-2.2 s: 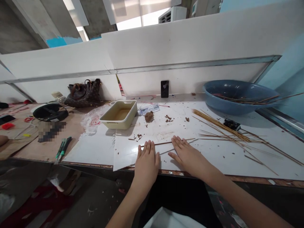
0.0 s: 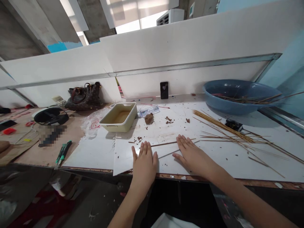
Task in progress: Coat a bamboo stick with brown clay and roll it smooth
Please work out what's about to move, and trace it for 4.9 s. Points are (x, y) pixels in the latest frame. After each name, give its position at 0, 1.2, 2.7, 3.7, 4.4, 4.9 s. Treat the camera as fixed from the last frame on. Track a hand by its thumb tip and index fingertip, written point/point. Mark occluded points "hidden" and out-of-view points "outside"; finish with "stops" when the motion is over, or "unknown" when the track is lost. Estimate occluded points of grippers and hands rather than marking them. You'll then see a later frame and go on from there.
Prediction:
left hand: (153, 153)/(150, 143) (152, 153)/(148, 142) (164, 154)/(164, 142) (161, 151)/(157, 142) (158, 160)/(157, 148) (158, 162)/(155, 149)
right hand: (172, 155)/(176, 139) (173, 153)/(176, 137) (161, 154)/(165, 141) (165, 154)/(166, 140) (169, 164)/(170, 145) (171, 164)/(172, 145)

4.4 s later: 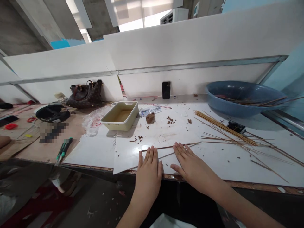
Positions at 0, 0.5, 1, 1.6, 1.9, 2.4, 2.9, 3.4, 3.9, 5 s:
left hand: (159, 159)/(158, 147) (158, 161)/(156, 149) (156, 159)/(154, 147) (155, 159)/(152, 147) (154, 150)/(151, 141) (154, 148)/(150, 140) (153, 149)/(149, 139) (152, 150)/(147, 141) (150, 148)/(148, 139) (167, 153)/(164, 142)
right hand: (170, 164)/(171, 145) (172, 164)/(173, 145) (173, 163)/(174, 144) (175, 163)/(177, 144) (173, 153)/(174, 139) (173, 151)/(175, 137) (174, 150)/(176, 137) (175, 151)/(178, 137) (175, 150)/(176, 136) (165, 156)/(169, 141)

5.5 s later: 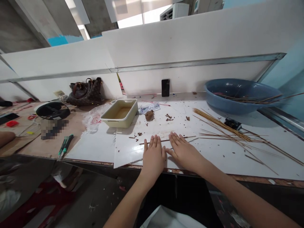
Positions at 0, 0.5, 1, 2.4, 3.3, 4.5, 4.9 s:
left hand: (163, 148)/(160, 138) (159, 146)/(156, 137) (161, 156)/(158, 143) (162, 150)/(158, 139) (156, 146)/(153, 137) (153, 152)/(151, 141) (153, 148)/(149, 138)
right hand: (165, 151)/(169, 137) (167, 150)/(169, 135) (171, 162)/(172, 141) (165, 155)/(165, 138) (167, 147)/(168, 133) (174, 153)/(175, 137) (173, 148)/(175, 134)

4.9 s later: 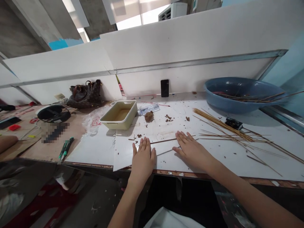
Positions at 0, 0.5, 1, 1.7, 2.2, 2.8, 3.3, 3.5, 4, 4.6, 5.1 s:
left hand: (152, 150)/(149, 140) (151, 148)/(148, 139) (150, 149)/(148, 140) (148, 148)/(146, 138) (166, 154)/(166, 139) (164, 156)/(163, 143) (161, 153)/(159, 142) (160, 151)/(158, 141) (157, 149)/(155, 140) (154, 146)/(152, 137) (154, 147)/(151, 138)
right hand: (173, 150)/(175, 135) (173, 147)/(175, 134) (175, 149)/(177, 136) (175, 150)/(176, 135) (163, 155)/(164, 139) (165, 159)/(167, 142) (165, 156)/(169, 140) (165, 154)/(169, 139) (167, 153)/(170, 138) (167, 149)/(170, 135) (168, 151)/(171, 136)

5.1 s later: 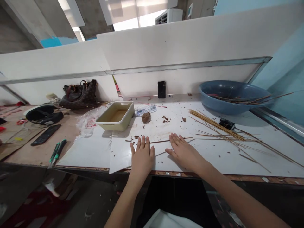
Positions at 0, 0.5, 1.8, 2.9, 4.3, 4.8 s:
left hand: (151, 148)/(148, 139) (150, 149)/(148, 140) (157, 153)/(152, 142) (160, 152)/(158, 140) (154, 156)/(153, 144) (153, 156)/(150, 144)
right hand: (165, 152)/(167, 137) (165, 151)/(169, 137) (167, 152)/(170, 136) (160, 154)/(163, 140) (165, 159)/(168, 142) (167, 159)/(170, 142)

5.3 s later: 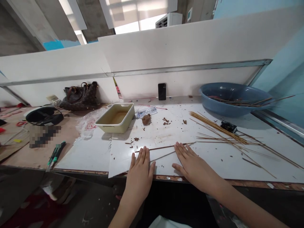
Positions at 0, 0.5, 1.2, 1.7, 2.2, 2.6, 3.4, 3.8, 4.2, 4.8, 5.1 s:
left hand: (153, 161)/(149, 147) (151, 159)/(148, 148) (148, 152)/(145, 143) (147, 155)/(143, 144) (143, 156)/(141, 146) (143, 154)/(141, 144) (132, 150)/(131, 137) (132, 139)/(137, 129) (161, 153)/(163, 142) (163, 157)/(164, 144) (164, 164)/(163, 150)
right hand: (172, 163)/(173, 145) (171, 159)/(173, 143) (169, 152)/(174, 138) (172, 155)/(175, 140) (174, 159)/(178, 143) (173, 157)/(177, 141) (177, 161)/(179, 144) (177, 161)/(179, 145) (170, 159)/(171, 142) (163, 156)/(164, 142) (167, 166)/(167, 148)

